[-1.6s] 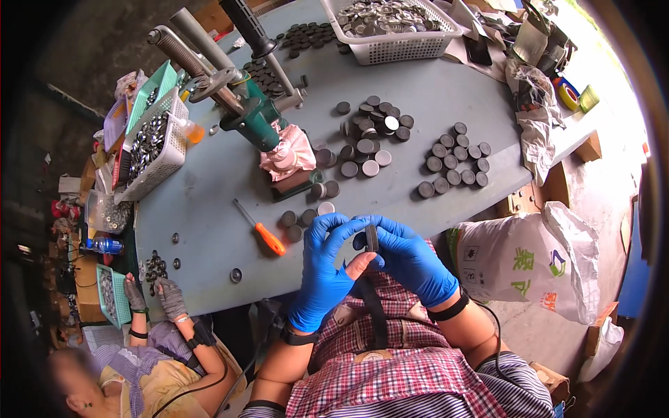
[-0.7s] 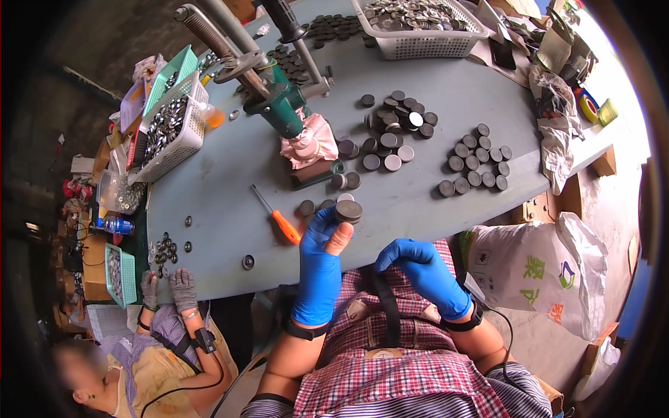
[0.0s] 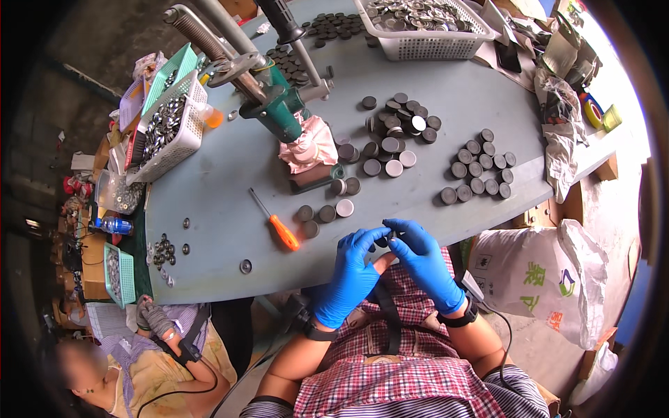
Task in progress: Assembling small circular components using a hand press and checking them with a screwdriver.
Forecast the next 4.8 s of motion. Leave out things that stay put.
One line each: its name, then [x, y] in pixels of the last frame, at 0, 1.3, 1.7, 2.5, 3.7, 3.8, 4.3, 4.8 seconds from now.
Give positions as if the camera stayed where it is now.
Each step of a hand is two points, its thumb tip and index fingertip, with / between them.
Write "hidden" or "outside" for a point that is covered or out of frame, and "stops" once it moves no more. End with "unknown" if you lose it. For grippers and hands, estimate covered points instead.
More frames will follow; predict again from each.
dark round disc assembly: [384, 238] [410, 243] [406, 245] [403, 272] [411, 259] [408, 260] [400, 252] [375, 223]
left hand: [390, 255]/[385, 232] [407, 261]/[404, 229] [401, 259]/[402, 233] [401, 280]/[395, 265] [408, 278]/[406, 246] [403, 277]/[400, 247] [402, 268]/[391, 240] [357, 229]/[375, 226]
right hand: [392, 241]/[389, 224] [421, 252]/[413, 238] [421, 260]/[405, 251] [407, 280]/[410, 259] [414, 264]/[407, 240] [431, 271]/[418, 263] [419, 265]/[406, 243] [412, 263]/[399, 247]

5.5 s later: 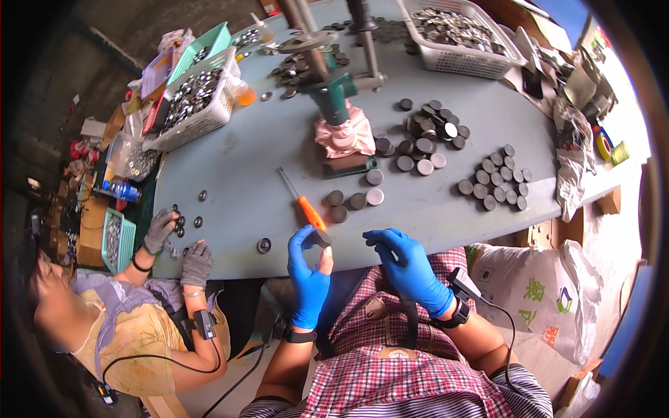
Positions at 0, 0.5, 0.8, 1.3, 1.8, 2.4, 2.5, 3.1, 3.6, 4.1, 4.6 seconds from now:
orange-handled screwdriver: [304, 203] [296, 221] [334, 267] [335, 266] [331, 272] [339, 269] [341, 267] [345, 269] [331, 273] [334, 272] [351, 267]
dark round disc assembly: [322, 238] [293, 257] [295, 255] [299, 260] [299, 253] [288, 251] [290, 254] [296, 252] [289, 245] [291, 246] [294, 240]
left hand: [326, 249]/[314, 231] [300, 256]/[283, 245] [303, 256]/[287, 243] [308, 261]/[294, 249] [305, 252]/[288, 244] [277, 252]/[291, 240] [279, 256]/[296, 245] [290, 251]/[304, 246] [276, 241]/[287, 234] [297, 243]/[296, 231] [291, 244]/[301, 228]
right hand: [380, 251]/[369, 237] [317, 231]/[303, 219] [358, 281]/[337, 264] [354, 275]/[339, 262] [348, 285]/[333, 270] [368, 290]/[343, 266] [372, 288]/[346, 265] [371, 286]/[348, 270] [355, 287]/[331, 271] [361, 286]/[336, 268] [379, 283]/[353, 262]

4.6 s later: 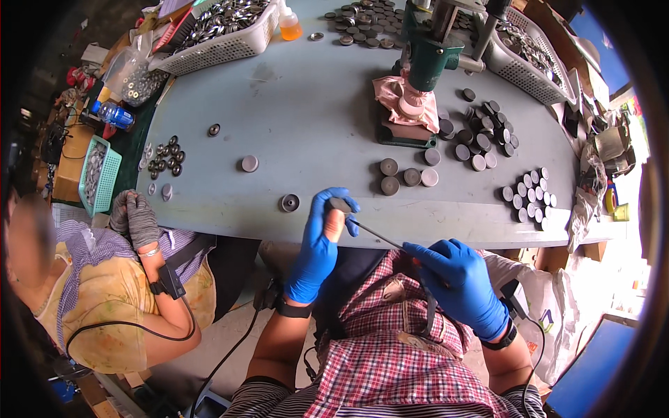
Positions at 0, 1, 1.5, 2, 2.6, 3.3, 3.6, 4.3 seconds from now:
orange-handled screwdriver: [408, 251] [405, 251] [395, 248] [387, 253] [408, 258] [399, 248] [401, 250] [369, 249]
dark round disc assembly: [340, 206] [346, 220] [343, 211] [335, 212] [330, 202] [341, 217] [339, 228] [327, 213]
left hand: [339, 210]/[348, 192] [343, 220]/[351, 213] [339, 206]/[346, 204] [323, 199]/[341, 194] [319, 196]/[334, 188] [340, 216]/[347, 213] [345, 233]/[345, 224] [324, 212]/[330, 204]
right hand: [427, 272]/[410, 245] [424, 276]/[404, 249] [408, 271]/[394, 242] [402, 272]/[391, 245] [419, 285]/[409, 261] [414, 274]/[399, 241] [423, 271]/[399, 248] [381, 279]/[366, 244]

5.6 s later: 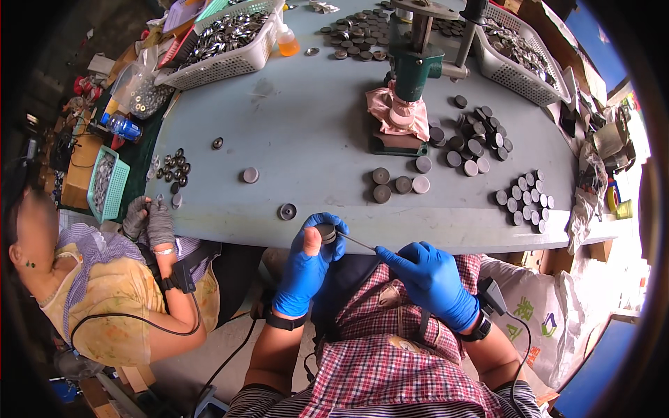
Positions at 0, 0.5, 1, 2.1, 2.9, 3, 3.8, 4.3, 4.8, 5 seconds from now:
orange-handled screwdriver: [382, 253] [376, 258] [357, 250] [333, 237] [354, 161] [355, 162] [367, 161] stops
dark round disc assembly: [325, 233] [322, 228] [316, 220] [308, 212] [261, 213] [257, 215] [288, 211] [251, 205] [279, 211] [228, 197]
left hand: [307, 226]/[334, 221] [306, 219]/[328, 217] [307, 215]/[318, 212] [291, 208]/[309, 203] [261, 210]/[264, 195] [255, 210]/[257, 196] [292, 211]/[288, 203] [252, 207]/[249, 200] [281, 212]/[276, 204] [233, 198]/[227, 194]
right hand: [405, 276]/[380, 249] [400, 282]/[377, 255] [376, 276]/[354, 245] [338, 267]/[335, 241] [348, 194]/[337, 169] [348, 192]/[337, 170] [296, 210]/[295, 204] [307, 215]/[296, 195] [301, 212]/[290, 189] [254, 162]/[240, 143]

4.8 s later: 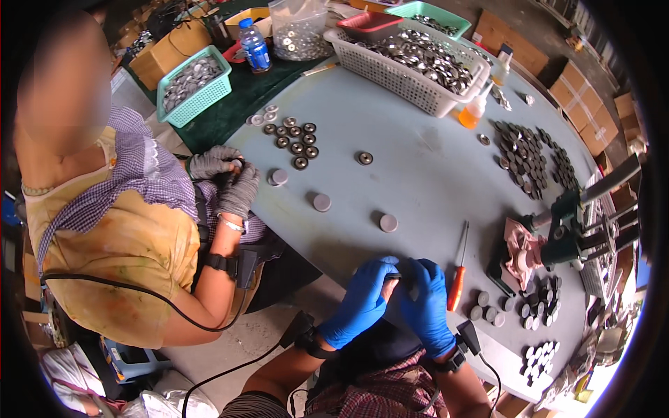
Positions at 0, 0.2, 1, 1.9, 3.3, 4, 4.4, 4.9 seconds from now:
dark round disc assembly: [393, 277] [348, 226] [340, 233] [508, 259] [503, 276] [522, 339] [520, 349] [517, 355]
left hand: [394, 279]/[395, 269] [353, 231]/[350, 222] [339, 237]/[340, 219] [507, 266]/[512, 252] [500, 287]/[506, 267] [517, 344]/[538, 323] [517, 350]/[536, 339] [512, 353]/[531, 344]
right hand: [403, 286]/[411, 261] [408, 220]/[409, 193] [293, 113]/[287, 111] [608, 295]/[608, 275] [565, 309]/[571, 292] [516, 340]/[530, 339] [515, 346]/[535, 340] [509, 355]/[526, 347]

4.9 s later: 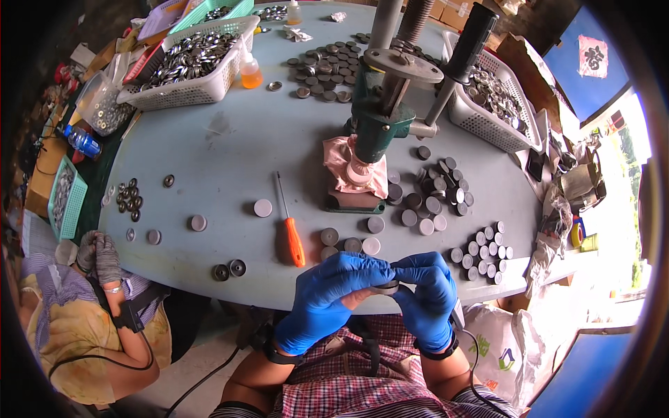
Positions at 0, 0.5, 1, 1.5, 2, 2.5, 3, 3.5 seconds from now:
dark round disc assembly: [386, 287] [387, 288] [386, 291] [382, 287] [381, 289] [383, 291] [383, 286] [399, 282]
left hand: [380, 287]/[389, 269] [382, 287]/[390, 270] [381, 286]/[389, 271] [378, 290]/[379, 272] [380, 290]/[379, 275] [384, 294]/[382, 277] [384, 291]/[383, 275] [391, 302]/[389, 271]
right hand: [381, 289]/[392, 273] [381, 289]/[392, 274] [381, 291]/[392, 276] [378, 292]/[386, 273] [377, 294]/[386, 279] [377, 296]/[385, 280] [379, 292]/[386, 275] [405, 281]/[405, 263]

